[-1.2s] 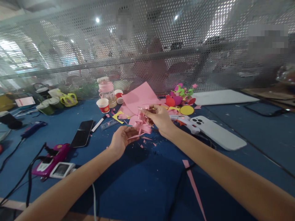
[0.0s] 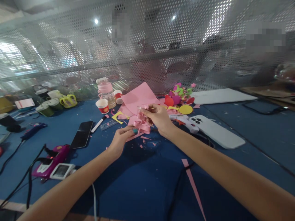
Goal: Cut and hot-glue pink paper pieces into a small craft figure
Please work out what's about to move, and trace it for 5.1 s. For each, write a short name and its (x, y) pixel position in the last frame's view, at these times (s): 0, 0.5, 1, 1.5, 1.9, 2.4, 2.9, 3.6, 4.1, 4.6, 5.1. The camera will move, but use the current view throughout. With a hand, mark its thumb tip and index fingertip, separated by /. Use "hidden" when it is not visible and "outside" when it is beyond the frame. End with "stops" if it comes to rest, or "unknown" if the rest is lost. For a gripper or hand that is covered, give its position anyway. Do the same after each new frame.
curled pink paper craft figure: (142, 122) (142, 121) (143, 121) (143, 121) (143, 121) (143, 121) (144, 117) (148, 115) (146, 116) (136, 124) (136, 124)
left hand: (135, 131)/(138, 130) (133, 128)/(137, 129) (132, 128)/(137, 128) (130, 129)/(135, 129) (130, 129)/(134, 129) (131, 130)/(136, 125) (132, 125)/(130, 120) (139, 134)/(135, 132) (142, 139)/(139, 125) (143, 138)/(138, 136) (142, 136)/(136, 138)
right hand: (138, 108)/(146, 110) (139, 108)/(145, 110) (141, 106)/(146, 108) (139, 107)/(146, 110) (139, 107)/(145, 110) (140, 107)/(147, 109) (143, 102)/(150, 106) (145, 98)/(154, 102) (141, 103)/(149, 105) (135, 112)/(143, 114) (134, 113)/(142, 115)

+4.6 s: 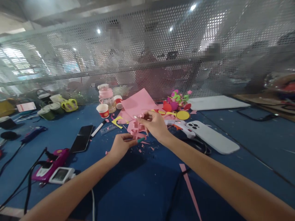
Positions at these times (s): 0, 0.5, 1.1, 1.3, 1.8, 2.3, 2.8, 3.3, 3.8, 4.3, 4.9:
curled pink paper craft figure: (136, 128) (135, 129) (140, 129) (140, 129) (132, 124) (133, 125) (137, 127) (139, 128) (162, 108) (201, 91) hidden
left hand: (142, 142)/(137, 140) (142, 140)/(135, 142) (142, 142)/(136, 135) (143, 142)/(137, 135) (136, 135)/(129, 127) (137, 135)/(129, 126) (139, 138)/(133, 126) (140, 141)/(133, 129) (118, 125)/(120, 126) (118, 110)/(113, 95) (149, 116)/(148, 109)
right hand: (134, 117)/(142, 119) (134, 118)/(141, 121) (136, 116)/(142, 115) (141, 109)/(141, 118) (133, 125)/(139, 128) (133, 132)/(138, 129) (136, 124)/(137, 122) (134, 124)/(138, 122) (156, 108)/(158, 105) (190, 96)/(192, 95) (145, 118)/(148, 115)

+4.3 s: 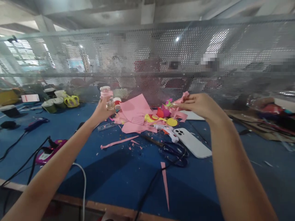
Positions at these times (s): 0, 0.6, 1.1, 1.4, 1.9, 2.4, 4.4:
curled pink paper craft figure: (180, 104) hidden hidden hidden (175, 116) (171, 117) (171, 117)
fringed pink paper piece: (137, 120) (137, 120) (137, 120) (137, 120) (137, 120) (135, 122) (144, 101)
left hand: (116, 111)/(113, 98) (142, 120)/(142, 113) (131, 109)/(130, 106) (126, 107)/(124, 105) (117, 102)/(117, 100) (108, 111)/(109, 109) (109, 106)/(111, 103)
right hand: (175, 106)/(177, 106) (138, 121)/(141, 118) (166, 118)/(167, 111) (176, 123)/(171, 119) (184, 122)/(178, 121) (138, 126)/(138, 119) (147, 95)/(147, 92)

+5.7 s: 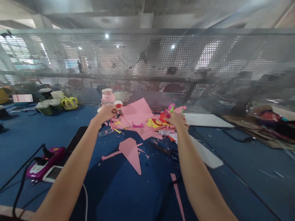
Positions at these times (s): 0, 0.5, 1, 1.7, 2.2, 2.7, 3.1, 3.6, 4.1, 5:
long thin pink paper strip: (117, 153) (117, 153) (117, 153) (117, 153) (117, 153) (117, 153) (117, 153) (117, 153) (117, 153) (96, 141)
fringed pink paper piece: (179, 110) (178, 111) (177, 111) (173, 118) stops
kite-shaped pink paper offcut: (131, 152) (131, 152) (131, 152) (131, 152) (131, 152) (131, 152) (131, 152) (131, 152) (135, 143) (154, 136)
large pink paper sheet: (137, 112) (137, 112) (137, 112) (137, 112) (142, 108) (151, 112) (138, 111) stops
left hand: (114, 114)/(118, 113) (114, 114)/(117, 113) (112, 113)/(116, 113) (104, 107)/(106, 106) (110, 113)/(112, 112) (110, 113)/(113, 112) (111, 114)/(115, 113) (116, 117)/(122, 114) unknown

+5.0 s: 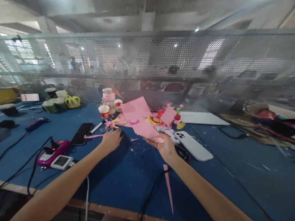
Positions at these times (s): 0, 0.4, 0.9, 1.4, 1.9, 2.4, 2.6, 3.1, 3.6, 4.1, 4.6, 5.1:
kite-shaped pink paper offcut: (149, 131) (139, 140) (141, 159) (145, 147) (144, 127) (135, 127) (128, 124) (125, 150) (126, 154) stops
red and white paper cup: (104, 112) (104, 112) (104, 112) (104, 112) (105, 110) (103, 109) (92, 98) (133, 116) (134, 142) stops
white marker pen: (97, 128) (97, 128) (97, 128) (97, 128) (97, 128) (97, 128) (97, 128) (97, 128) (97, 128) (109, 125) (121, 122) (132, 120)
black marker cap: (103, 122) (103, 122) (103, 122) (103, 122) (103, 122) (103, 122) (103, 122) (103, 122) (103, 122) (112, 119) (122, 117) (135, 113)
left hand: (122, 136)/(122, 132) (131, 140)/(133, 137) (136, 153)/(136, 151) (112, 119)/(115, 115) (110, 111)/(102, 106) (106, 110)/(98, 104) (97, 100)/(86, 94) (135, 118)/(129, 109) (138, 149)/(136, 134) (100, 125)/(100, 122) (98, 129)/(98, 122) (124, 120)/(119, 113)
right hand: (157, 133)/(157, 134) (143, 143)/(143, 141) (126, 141)/(121, 140) (151, 122)/(149, 127) (157, 134)/(157, 138) (125, 127)/(123, 124) (131, 127)/(128, 124) (126, 160)/(124, 149) (150, 152)/(148, 161) (157, 140)/(152, 146) (165, 129)/(161, 134) (146, 132)/(144, 121)

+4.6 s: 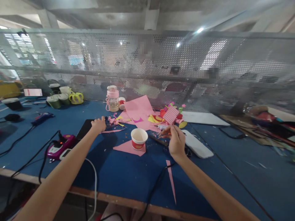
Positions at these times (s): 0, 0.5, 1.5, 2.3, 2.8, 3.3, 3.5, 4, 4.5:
red and white paper cup: (139, 139) (139, 139) (139, 139) (139, 139) (139, 139) (139, 138) (139, 140) (138, 139) (136, 129)
white marker pen: (127, 118) (138, 116) (157, 129) (168, 147) (178, 128) (156, 133) (157, 135) (168, 139) (159, 138)
black marker cap: (128, 113) (140, 110) hidden hidden (123, 115) (129, 124) (130, 126) (129, 127) (119, 120)
left hand: (102, 125)/(102, 119) (129, 116)/(124, 110) (144, 128)/(143, 130) (141, 139)/(136, 144) (126, 111)/(125, 120) (139, 135)/(137, 125) (141, 141)/(135, 129) (140, 143)/(132, 130) (130, 124)/(122, 122)
right hand: (170, 126)/(166, 131) (151, 129)/(150, 118) (167, 117)/(162, 133) (176, 137)/(172, 157) (170, 124)/(169, 128) (144, 140)/(153, 133) (148, 137)/(154, 134) (161, 136)/(159, 138) (151, 140)/(155, 141)

